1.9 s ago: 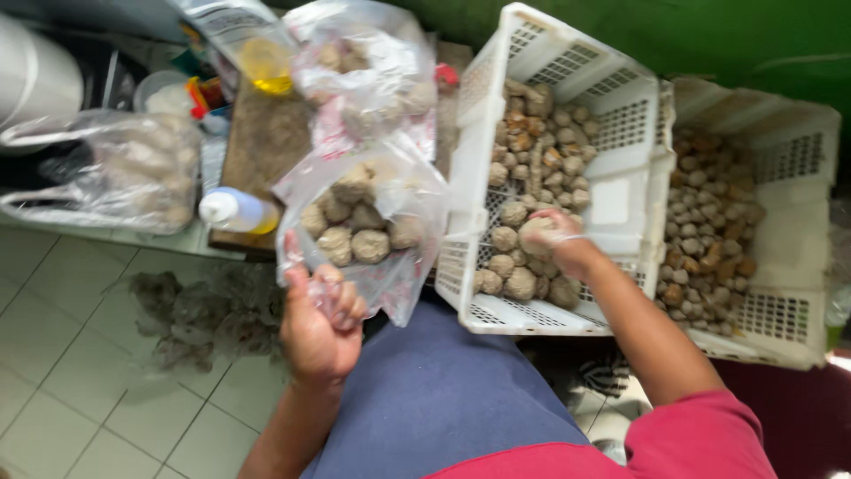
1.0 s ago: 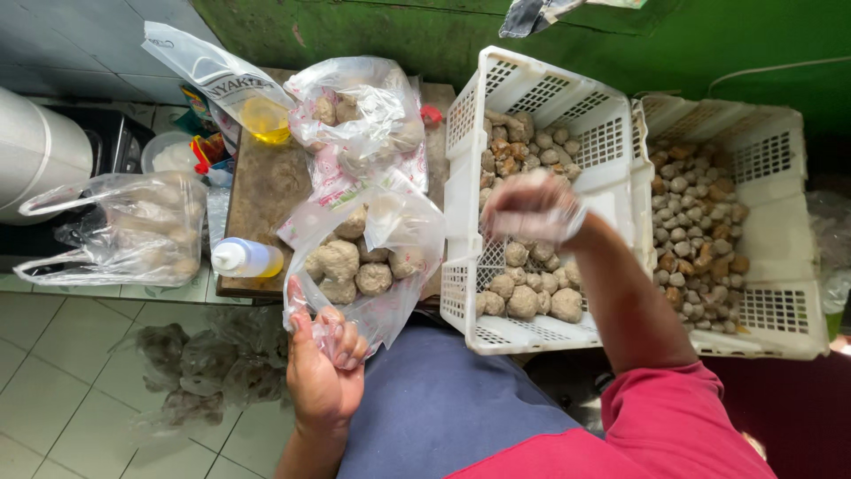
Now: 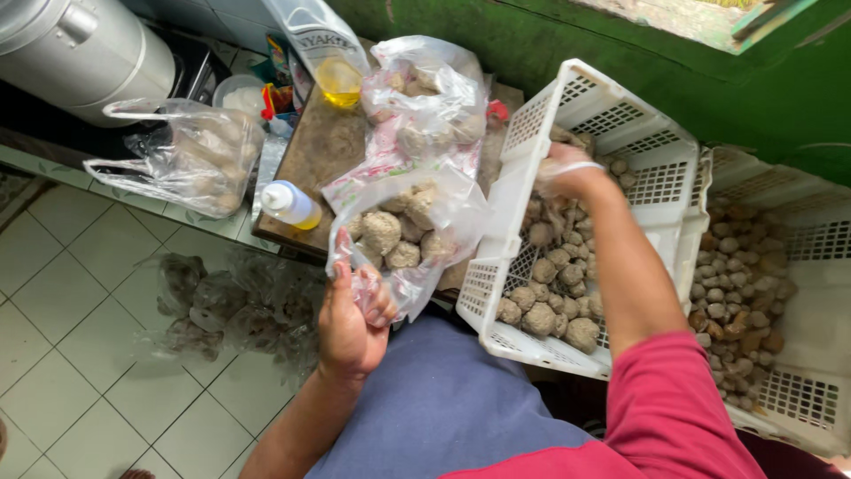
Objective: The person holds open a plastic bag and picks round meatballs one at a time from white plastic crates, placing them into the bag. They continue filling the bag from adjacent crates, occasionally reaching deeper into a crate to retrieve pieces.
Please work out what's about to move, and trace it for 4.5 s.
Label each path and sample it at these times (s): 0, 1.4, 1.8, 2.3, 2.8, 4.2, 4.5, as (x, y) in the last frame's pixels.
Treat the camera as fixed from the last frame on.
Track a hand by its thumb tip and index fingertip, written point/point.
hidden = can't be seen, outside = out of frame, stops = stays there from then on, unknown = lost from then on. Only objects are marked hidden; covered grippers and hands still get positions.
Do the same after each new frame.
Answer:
large round meatball: hidden hidden (559, 157) (418, 256) (430, 214) hidden hidden
large round meatball: (581, 334) (581, 334) (581, 334) (581, 334) (581, 334) (464, 256) hidden
left hand: (335, 265)/(343, 230) (317, 264)/(318, 230) (325, 261)/(325, 226) (343, 259)/(370, 275) (335, 255)/(362, 275) (328, 250)/(355, 263) (322, 251)/(351, 248)
right hand: (518, 167)/(514, 151) (553, 163)/(587, 130) (541, 170)/(555, 138) (427, 266)/(406, 244) (499, 233)/(490, 210) (462, 271)/(442, 247) (447, 243)/(442, 222)

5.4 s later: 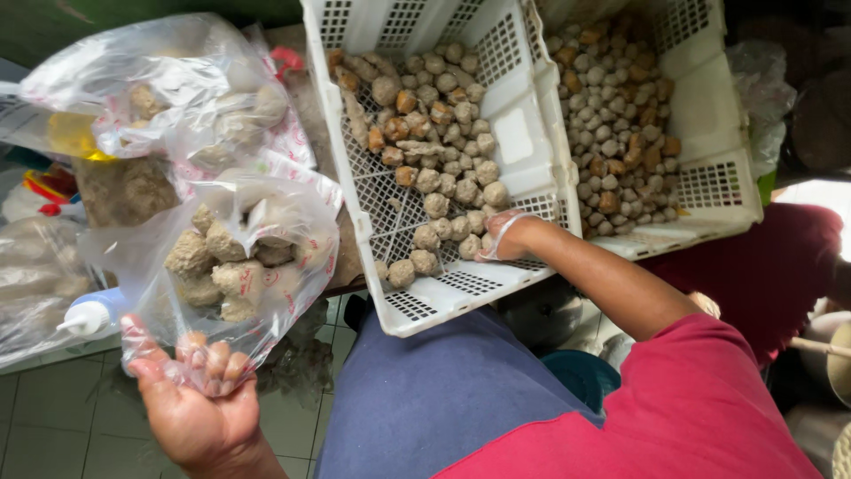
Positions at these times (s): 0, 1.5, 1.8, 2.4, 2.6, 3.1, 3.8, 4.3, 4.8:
open clear plastic bag with red print: (233, 266) (229, 247) (232, 233) (241, 236) (235, 237) (237, 239) (235, 247) stops
left hand: (127, 365)/(134, 324) (145, 325)/(163, 284) (153, 305)/(175, 280) (143, 310)/(189, 312) (145, 316)/(182, 304) (149, 316)/(178, 286) (138, 328)/(156, 280) (136, 328)/(163, 291) (133, 335)/(147, 291)
right hand: (476, 262)/(494, 231) (497, 213)/(501, 192) (520, 212)/(530, 194) (514, 218)/(522, 204) (515, 220)/(523, 207) (516, 219)/(524, 207) (514, 222)/(522, 210) (488, 231)/(502, 202) (379, 126)/(400, 103)

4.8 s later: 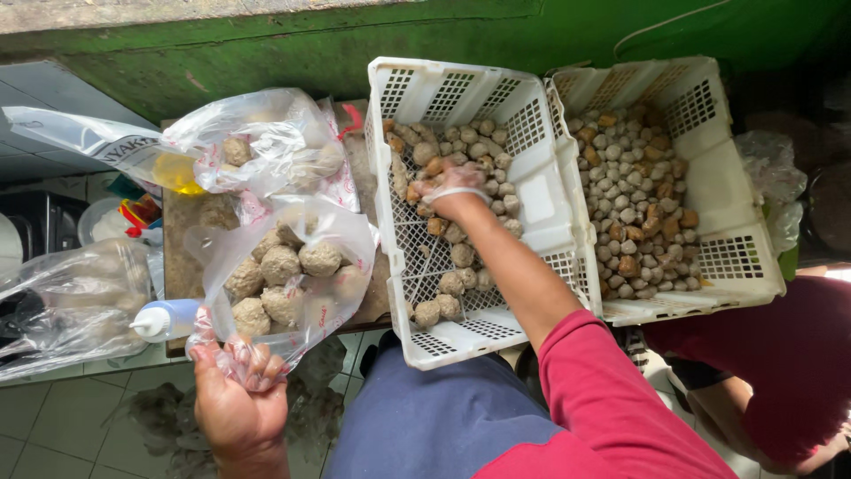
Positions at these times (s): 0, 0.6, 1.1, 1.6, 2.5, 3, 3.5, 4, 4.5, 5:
left hand: (189, 346)/(207, 310) (184, 351)/(202, 314) (176, 357)/(201, 331) (176, 352)/(202, 321) (181, 353)/(202, 315) (206, 338)/(217, 305) (226, 321)/(241, 324) (234, 322)/(244, 331) (235, 320)/(244, 330) (232, 323)/(236, 288)
right hand: (419, 188)/(439, 170) (418, 186)/(416, 154) (413, 186)/(437, 157) (514, 214)/(517, 191) (399, 213)/(412, 165) (465, 226)/(455, 208) (522, 274)/(535, 255) (526, 265)/(537, 251) (521, 268)/(531, 253) (518, 270)/(526, 255)

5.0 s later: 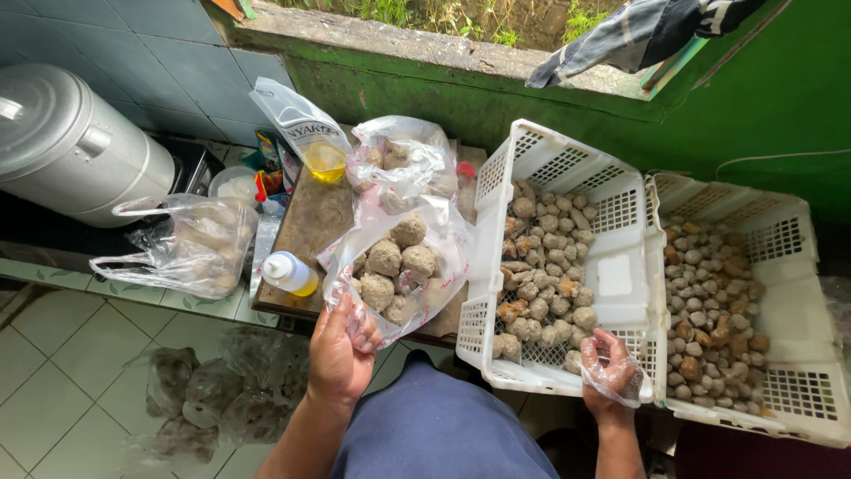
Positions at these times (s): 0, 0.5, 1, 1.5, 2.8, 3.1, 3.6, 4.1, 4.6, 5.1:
left hand: (344, 297)/(352, 270) (343, 295)/(350, 267) (336, 265)/(344, 286) (341, 289)/(352, 262) (335, 312)/(345, 285) (337, 316)/(347, 287) (339, 305)/(347, 279) (340, 315)/(352, 288) (346, 311)/(359, 283) (357, 303)/(369, 300)
right hand: (585, 342)/(595, 330) (579, 332)/(593, 318) (409, 209)/(408, 182) (453, 192)/(445, 180) (585, 333)/(589, 321) (581, 336)/(586, 324) (572, 337)/(576, 326) (574, 333)/(577, 324) (585, 335)/(573, 318) (527, 322)/(512, 308)

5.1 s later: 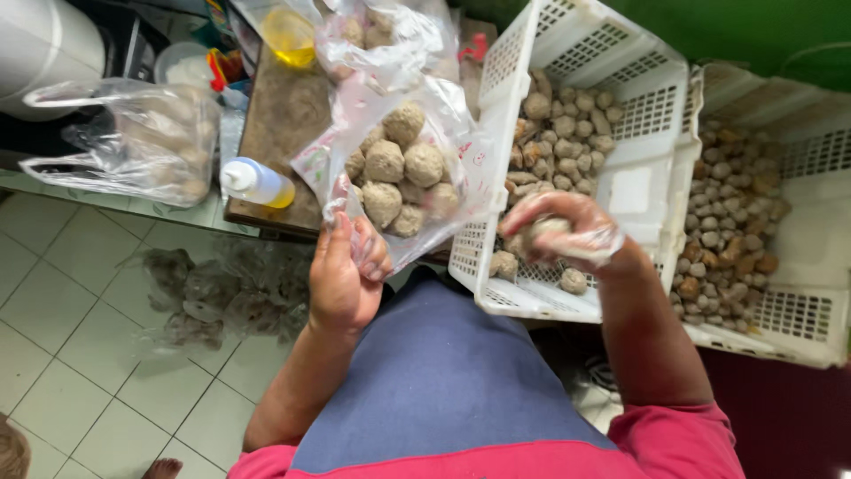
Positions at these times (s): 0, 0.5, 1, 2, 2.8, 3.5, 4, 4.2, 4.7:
round grey meatball: (547, 236) (486, 237) (447, 290) (543, 245) (464, 136) hidden hidden hidden hidden
round grey meatball: hidden hidden hidden hidden hidden hidden (572, 243) (475, 219) hidden
left hand: (336, 217)/(351, 213) (328, 223)/(339, 188) (320, 227)/(343, 228) (309, 228)/(328, 236) (341, 218)/(350, 181) (322, 222)/(333, 183) (321, 219)/(334, 196) (329, 218)/(346, 202) (317, 218)/(326, 179)
right hand: (532, 243)/(516, 226) (478, 251)/(464, 236) (447, 268)/(410, 236) (542, 246)/(515, 231) (451, 132)/(449, 119) (572, 270)/(566, 256) (553, 246)/(554, 232) (462, 247)/(455, 213) (537, 266)/(526, 244)

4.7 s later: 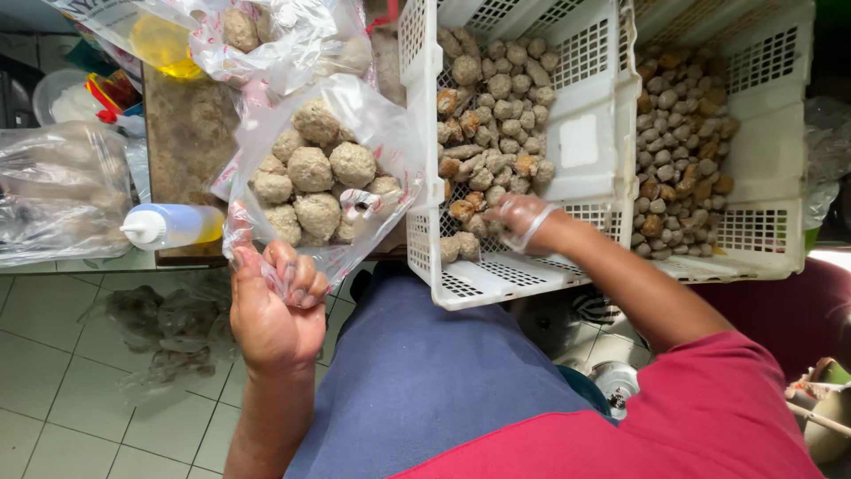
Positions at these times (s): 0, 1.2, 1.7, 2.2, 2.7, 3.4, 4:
round grey meatball: (536, 243) (536, 243) (536, 243) hidden hidden (367, 213) hidden
left hand: (234, 250)/(237, 203) (237, 247)/(240, 201) (239, 232)/(282, 257) (236, 236)/(274, 265) (235, 244)/(257, 222) (237, 237)/(270, 234) (234, 249)/(236, 200)
right hand: (496, 232)/(481, 213) (502, 200)/(505, 204) (479, 217)/(473, 203) (384, 175)/(366, 152) (510, 234)/(505, 225) (402, 200)/(386, 177) (466, 255)/(457, 240)

